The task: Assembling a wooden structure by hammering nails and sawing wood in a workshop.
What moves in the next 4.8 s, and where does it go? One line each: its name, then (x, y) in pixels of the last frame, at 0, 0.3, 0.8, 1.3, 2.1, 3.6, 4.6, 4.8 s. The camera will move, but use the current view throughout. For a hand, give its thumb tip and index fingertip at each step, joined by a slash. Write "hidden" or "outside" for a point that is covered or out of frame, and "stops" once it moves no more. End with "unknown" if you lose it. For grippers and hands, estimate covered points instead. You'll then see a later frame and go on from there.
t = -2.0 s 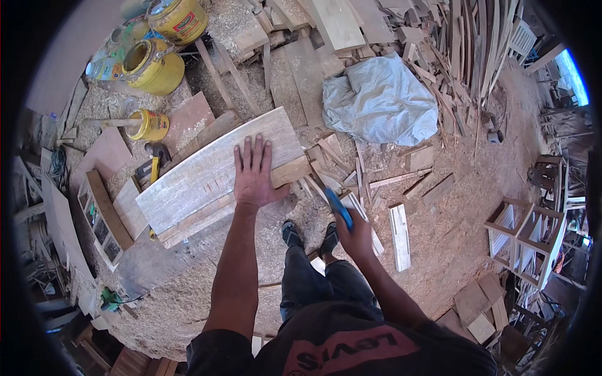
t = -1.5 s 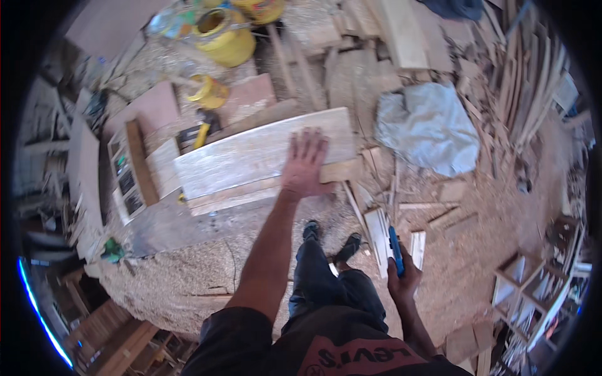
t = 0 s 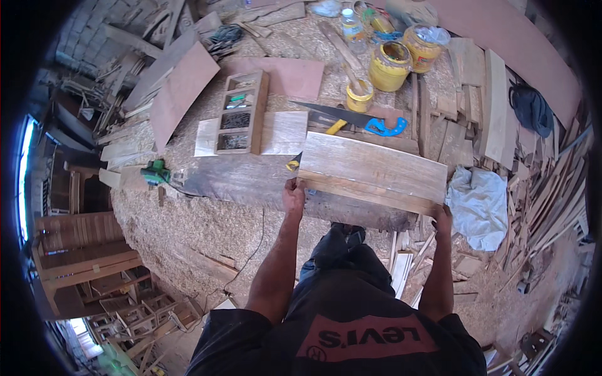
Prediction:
wooden board with edge strip: (373, 175) (361, 184) (276, 201) (237, 186) stops
wooden compartment box of nails: (241, 113) (241, 113) (241, 113) (241, 113) (246, 117) (248, 129) (242, 123) (242, 123)
left hand: (301, 180)/(298, 177) (282, 163)/(278, 168) (201, 173)/(199, 175) (179, 181)/(180, 181) (241, 134)/(238, 128) (258, 111)/(265, 104) (282, 129)/(283, 120) (283, 125)/(285, 112)
right hand: (437, 203)/(437, 201) (441, 207)/(437, 209) (357, 204)/(366, 218) (304, 190)/(320, 195) (307, 204)/(321, 200) (304, 203)/(321, 198) (308, 206)/(323, 200) (309, 205)/(323, 200)

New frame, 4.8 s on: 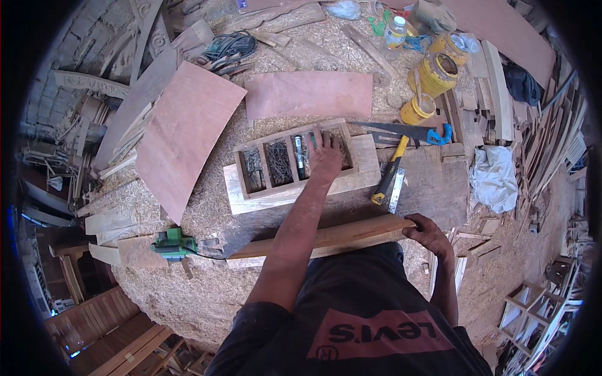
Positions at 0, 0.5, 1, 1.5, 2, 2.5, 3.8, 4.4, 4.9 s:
wooden board with edge strip: (323, 239) (324, 238) (326, 237) (331, 236) (335, 235) (332, 238) (332, 238) (332, 238) (325, 239)
yellow and black claw hammer: (391, 168) (391, 168) (391, 168) (391, 168) (391, 168) (391, 168) (418, 200) (426, 216) (427, 211)
left hand: (338, 150)/(333, 134) (337, 145)/(331, 131) (326, 149)/(331, 131) (325, 148)/(330, 144) (332, 160)/(336, 160) (327, 153)/(333, 137) (302, 140)/(305, 137) (222, 231)/(219, 227) (219, 241)/(217, 238)
right hand: (405, 231)/(406, 220) (404, 231)/(406, 219) (400, 232)/(402, 220) (399, 233)/(401, 220) (401, 236)/(403, 220) (402, 202)/(406, 192) (436, 219)/(432, 196) (415, 229)/(418, 233) (416, 223)/(407, 215)

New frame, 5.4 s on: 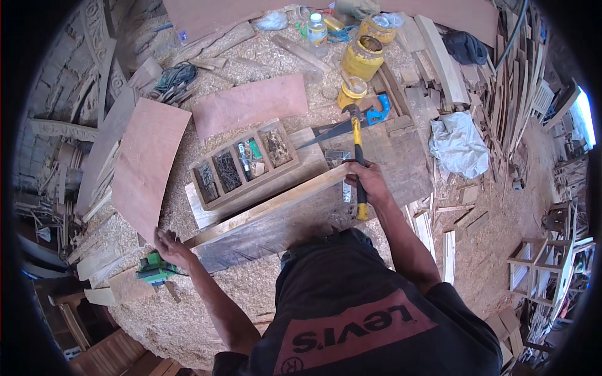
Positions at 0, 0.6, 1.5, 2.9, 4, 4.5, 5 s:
yellow and black claw hammer: (358, 155) (368, 159) (531, 189) (360, 184) (474, 226) (499, 229) (335, 201)
thin metal nail punch: hidden hidden (316, 166) (308, 155) (279, 180) stops
left hand: (162, 231)/(158, 227) (303, 164)/(307, 156) (307, 167)/(310, 161) (293, 162)/(295, 156) (269, 184)/(273, 179) stops
right hand: (348, 164)/(345, 162) (360, 174)/(363, 172) (525, 211)/(564, 167) (363, 200)/(368, 172) (462, 252)/(422, 186) (491, 235)/(488, 174) (337, 212)/(336, 184)

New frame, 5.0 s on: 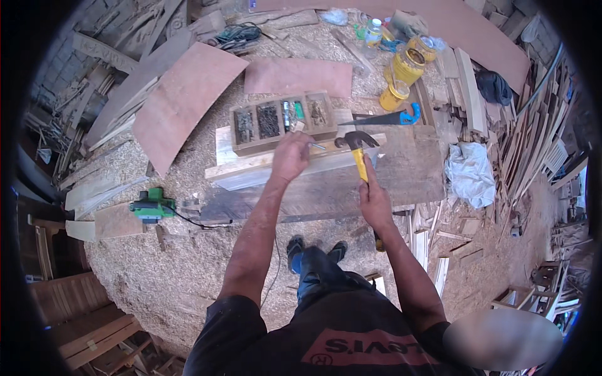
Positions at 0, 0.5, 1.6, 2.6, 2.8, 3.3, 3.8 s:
yellow and black claw hammer: (363, 174) (368, 179) (260, 104) (224, 141) (237, 136) (265, 171) (258, 180)
thin metal nail punch: (317, 145) (219, 163) (233, 165) (236, 164) (236, 167) (231, 162) (234, 168)
left hand: (307, 146)/(311, 142) (211, 165)/(213, 161) (223, 166)/(226, 162) stops
right hand: (362, 184)/(368, 157) (365, 183)/(377, 159) (235, 126)/(307, 23) unknown

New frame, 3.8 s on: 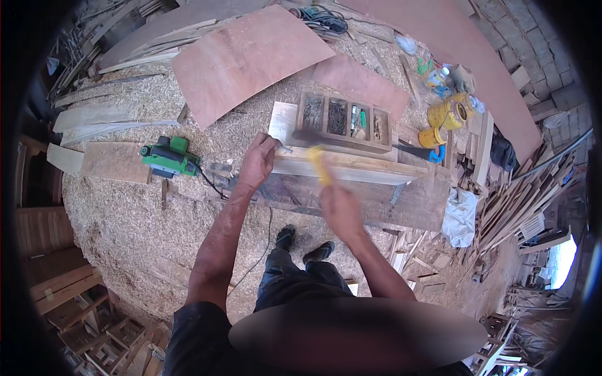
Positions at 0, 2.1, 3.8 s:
yellow and black claw hammer: (323, 172) (359, 195) (377, 198)
left hand: (274, 147)/(279, 143) (305, 153)/(310, 151) (329, 160)/(334, 157)
right hand: (325, 192)/(329, 162) (356, 215)/(370, 198) (384, 237)/(395, 212)

